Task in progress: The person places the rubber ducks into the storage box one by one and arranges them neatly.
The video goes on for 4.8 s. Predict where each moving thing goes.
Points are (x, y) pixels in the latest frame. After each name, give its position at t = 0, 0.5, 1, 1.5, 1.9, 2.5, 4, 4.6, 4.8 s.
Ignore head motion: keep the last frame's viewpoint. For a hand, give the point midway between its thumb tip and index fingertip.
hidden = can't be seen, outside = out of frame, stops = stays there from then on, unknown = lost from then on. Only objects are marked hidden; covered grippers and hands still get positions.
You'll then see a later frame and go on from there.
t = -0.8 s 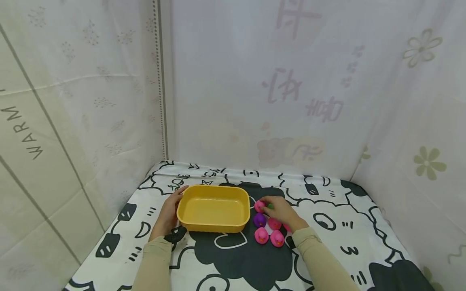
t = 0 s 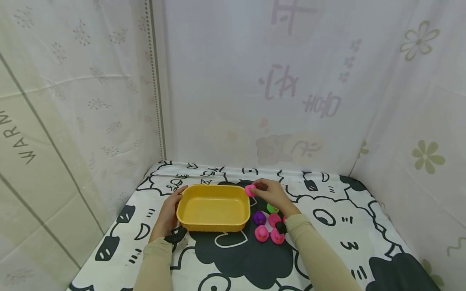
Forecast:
pink rubber duck: (250, 191) (237, 188) (227, 190) (218, 190) (209, 197) (207, 199) (198, 201) stops
right hand: (246, 189) (233, 186) (222, 187) (211, 189) (202, 194) (199, 196) (194, 190) (237, 186) (253, 187)

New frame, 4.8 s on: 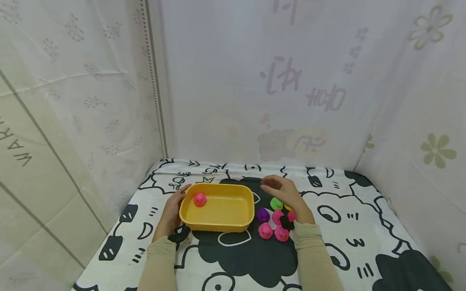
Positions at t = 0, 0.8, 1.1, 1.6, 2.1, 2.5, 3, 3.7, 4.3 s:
green rubber duck: (276, 204) (276, 204) (276, 203) (276, 203) (274, 201) (272, 198) (263, 195) (241, 192) (223, 194)
right hand: (256, 185) (268, 199) (270, 202) (271, 203) (269, 202) (267, 199) (259, 196) (235, 191) (216, 191)

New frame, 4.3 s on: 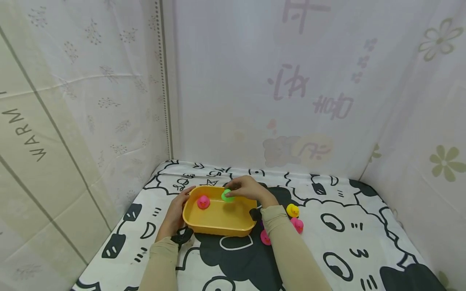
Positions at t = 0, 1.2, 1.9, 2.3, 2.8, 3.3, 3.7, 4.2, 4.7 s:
green rubber duck: (227, 196) (215, 205) stops
right hand: (220, 193) (205, 203) (207, 205) (207, 204) (207, 203) (210, 197) (215, 192) (227, 189) (249, 190)

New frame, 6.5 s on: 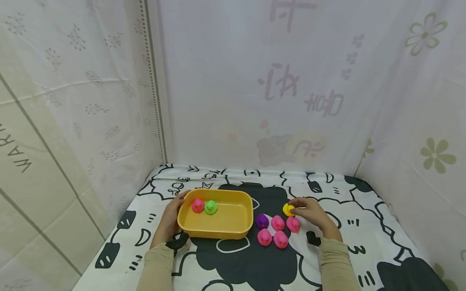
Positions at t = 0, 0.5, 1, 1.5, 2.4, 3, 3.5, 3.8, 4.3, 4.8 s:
yellow rubber duck: (288, 209) (288, 209) (288, 209) (288, 210) (288, 209) (286, 206) (282, 204) (277, 203) (273, 198) (264, 193)
right hand: (285, 209) (284, 209) (284, 209) (284, 209) (284, 208) (283, 205) (278, 204) (274, 203) (268, 198) (260, 194)

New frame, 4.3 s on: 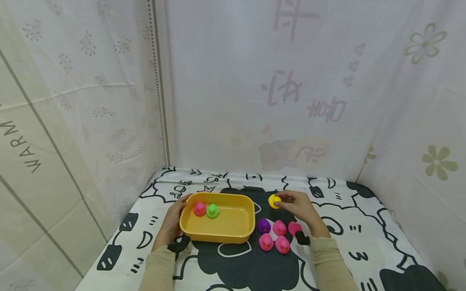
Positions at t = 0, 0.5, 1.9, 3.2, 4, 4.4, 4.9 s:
yellow rubber duck: (275, 201) (266, 197) (223, 200) (227, 213) stops
right hand: (270, 202) (262, 198) (216, 198) (218, 213) stops

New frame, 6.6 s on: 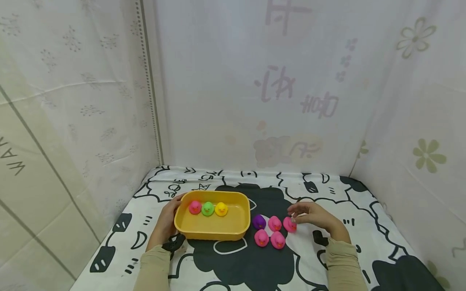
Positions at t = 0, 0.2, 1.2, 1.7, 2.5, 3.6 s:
pink rubber duck: (290, 224) (290, 224) (290, 224) (290, 222) (288, 216) (267, 203)
right hand: (286, 218) (286, 220) (286, 223) (287, 221) (286, 213) (265, 201)

